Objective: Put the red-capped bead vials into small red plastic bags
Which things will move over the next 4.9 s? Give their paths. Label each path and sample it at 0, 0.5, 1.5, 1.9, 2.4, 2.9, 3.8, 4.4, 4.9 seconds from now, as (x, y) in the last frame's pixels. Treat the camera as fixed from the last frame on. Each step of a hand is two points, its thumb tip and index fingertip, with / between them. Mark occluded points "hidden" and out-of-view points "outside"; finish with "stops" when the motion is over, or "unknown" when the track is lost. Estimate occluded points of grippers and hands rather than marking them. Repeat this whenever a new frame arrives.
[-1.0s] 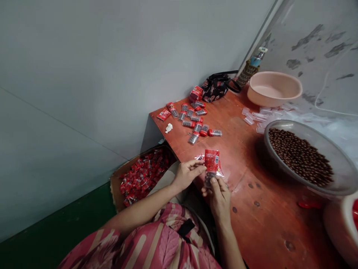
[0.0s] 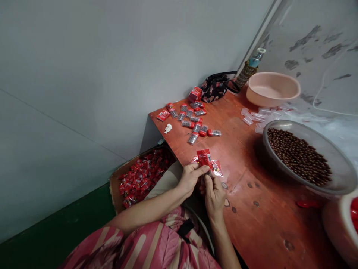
small red plastic bag: hidden hidden (198, 166) (198, 166) (199, 166) (200, 161) (185, 151) (193, 154) (198, 155)
red-capped bead vial: (214, 133) (214, 133) (214, 133) (214, 133) (214, 133) (214, 133) (215, 139) (202, 167) (204, 167)
left hand: (207, 166)/(206, 173) (208, 169)/(212, 172) (193, 169)/(193, 160) (201, 164)/(204, 161) (201, 164)/(203, 160) (199, 159)/(201, 157) (188, 149)/(188, 154) (196, 151)/(196, 156) (203, 159)/(203, 163)
right hand: (208, 176)/(205, 174) (206, 176)/(202, 174) (208, 177)/(209, 175) (212, 174)/(212, 173) (209, 173)/(208, 173) (204, 157)/(207, 151) (212, 143)/(212, 145) (199, 172)/(198, 170) (201, 173)/(201, 170)

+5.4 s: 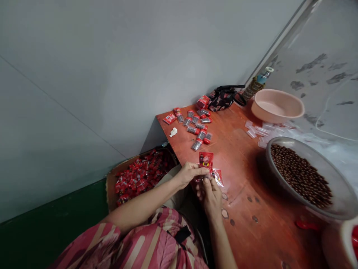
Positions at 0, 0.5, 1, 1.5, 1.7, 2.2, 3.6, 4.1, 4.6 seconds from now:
small red plastic bag: (206, 163) (206, 164) (203, 165) (203, 163) (202, 165) (203, 167) (207, 169) (204, 171) (197, 172)
red-capped bead vial: (206, 176) (205, 178) (204, 177) (203, 178) (204, 179) (202, 181) (206, 181) (204, 183) hidden
left hand: (209, 169)/(206, 176) (206, 169)/(206, 178) (202, 169)/(202, 176) (205, 169)/(203, 176) (205, 171)/(203, 176) (205, 176)/(204, 183) (205, 173)/(205, 182) (204, 174)/(203, 181) (200, 180)/(197, 186)
right hand: (206, 179)/(202, 181) (207, 180)/(203, 184) (204, 179)/(199, 184) (204, 180)/(199, 185) (203, 183)/(200, 181) (206, 182)/(199, 188) (207, 186)/(200, 192) (203, 187)/(198, 189) (200, 183)/(200, 186)

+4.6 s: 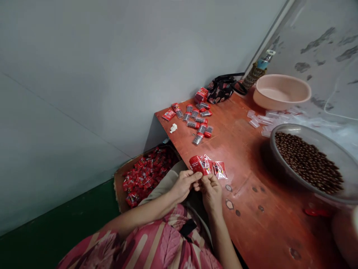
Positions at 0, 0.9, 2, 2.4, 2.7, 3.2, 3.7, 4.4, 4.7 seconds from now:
small red plastic bag: hidden (196, 165) (204, 166) (200, 166) (193, 161) (185, 159) (196, 158) (200, 159) (201, 159)
red-capped bead vial: (209, 132) (209, 132) (209, 132) (209, 132) (207, 130) (219, 143) (207, 172) (214, 178) (211, 178)
left hand: (202, 173)/(198, 180) (175, 129)/(175, 128) (206, 166)/(205, 171) (201, 166)/(199, 171) (194, 160)/(193, 164) (189, 154)/(188, 157) (199, 155)/(198, 159) (202, 155)/(203, 160) (203, 156)/(204, 160)
right hand: (202, 176)/(203, 179) (202, 184)/(200, 187) (210, 163)/(213, 157) (214, 151)/(213, 152) (214, 135)/(207, 128) (217, 146)/(214, 148) (206, 177)/(204, 179) (213, 184)/(209, 185) (211, 182)/(208, 185)

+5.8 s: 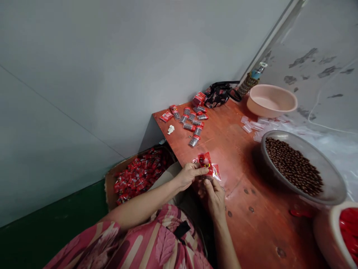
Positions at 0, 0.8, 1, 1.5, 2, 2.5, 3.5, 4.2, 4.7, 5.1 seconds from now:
small red plastic bag: (205, 164) (206, 164) (204, 164) (203, 163) (203, 163) (197, 159) (199, 161) (196, 164) (197, 167) (195, 172)
red-capped bead vial: (208, 177) (207, 177) (206, 177) (206, 177) (205, 177) (202, 174) (201, 175) (198, 180) (197, 183) hidden
left hand: (209, 169)/(208, 173) (211, 174)/(210, 178) (210, 174)/(209, 178) (207, 170)/(206, 175) (205, 169)/(203, 175) (201, 165)/(203, 170) (200, 167)/(203, 172) (200, 171)/(202, 174) (201, 174)/(203, 178) (199, 179)/(199, 185)
right hand: (206, 180)/(202, 182) (206, 181)/(201, 183) (206, 180)/(202, 181) (204, 179)/(201, 178) (204, 180)/(200, 175) (204, 182)/(205, 182) (203, 183)/(205, 185) (201, 186)/(202, 188) (198, 189)/(200, 191) (196, 183)/(198, 184)

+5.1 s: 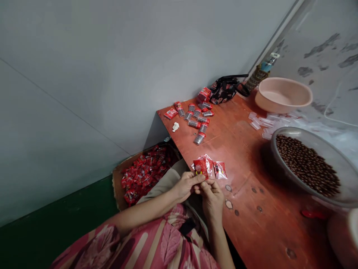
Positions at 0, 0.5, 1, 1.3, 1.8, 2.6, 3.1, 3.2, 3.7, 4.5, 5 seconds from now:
small red plastic bag: hidden (198, 165) (203, 163) (207, 165) (199, 167) (183, 147) (192, 149) (193, 149) (198, 151) (203, 150) (200, 152)
red-capped bead vial: (200, 138) (200, 138) (200, 138) (200, 138) (200, 138) (200, 141) (198, 161) (198, 161) (200, 162) (203, 164) (202, 167)
left hand: (205, 177)/(205, 183) (184, 164)/(181, 155) (207, 168)/(211, 163) (211, 168)/(210, 158) (203, 167)/(202, 171) (181, 146)/(182, 147) (191, 146)/(192, 148) (193, 146)/(194, 149) (202, 153)/(202, 155) (207, 157)/(206, 159) (202, 158)/(205, 161)
right hand: (202, 181)/(204, 182) (205, 181)/(203, 184) (217, 176)/(217, 175) (216, 163)/(220, 157) (235, 169)/(233, 168) (199, 143)/(201, 149) (197, 167)/(200, 169) (198, 167)/(201, 168) (200, 168)/(203, 168) (204, 167)/(205, 166) (205, 172)/(207, 166)

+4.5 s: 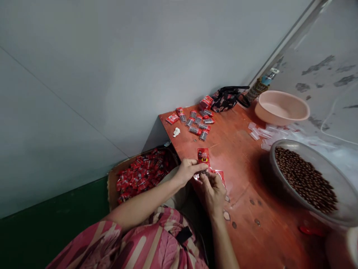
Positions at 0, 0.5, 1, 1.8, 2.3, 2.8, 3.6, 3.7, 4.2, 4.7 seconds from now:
small red plastic bag: (204, 158) (200, 160) (196, 161) hidden hidden hidden hidden hidden hidden hidden
red-capped bead vial: (204, 173) (202, 175) (198, 178) hidden hidden hidden hidden hidden hidden hidden
small red plastic bag: hidden hidden hidden (198, 171) (202, 173) (198, 167) (184, 152) (186, 154) (195, 157) (199, 157)
red-capped bead vial: (204, 135) (204, 135) (204, 135) (204, 135) (204, 135) (204, 135) (197, 160) (194, 165) (199, 167) (199, 169)
left hand: (208, 166)/(206, 168) (202, 167)/(205, 170) (200, 169)/(202, 174) (190, 173)/(190, 165) (202, 172)/(206, 168) (197, 166)/(194, 171) (184, 150)/(184, 152) (186, 151)/(187, 153) (195, 154)/(197, 159) (202, 159)/(202, 162)
right hand: (204, 176)/(205, 175) (204, 181)/(206, 175) (201, 184)/(204, 182) (219, 180)/(218, 182) (215, 177)/(215, 175) (203, 157)/(203, 156) (197, 163)/(200, 164) (195, 170)/(198, 170) (200, 173)/(202, 173) (200, 174)/(203, 173)

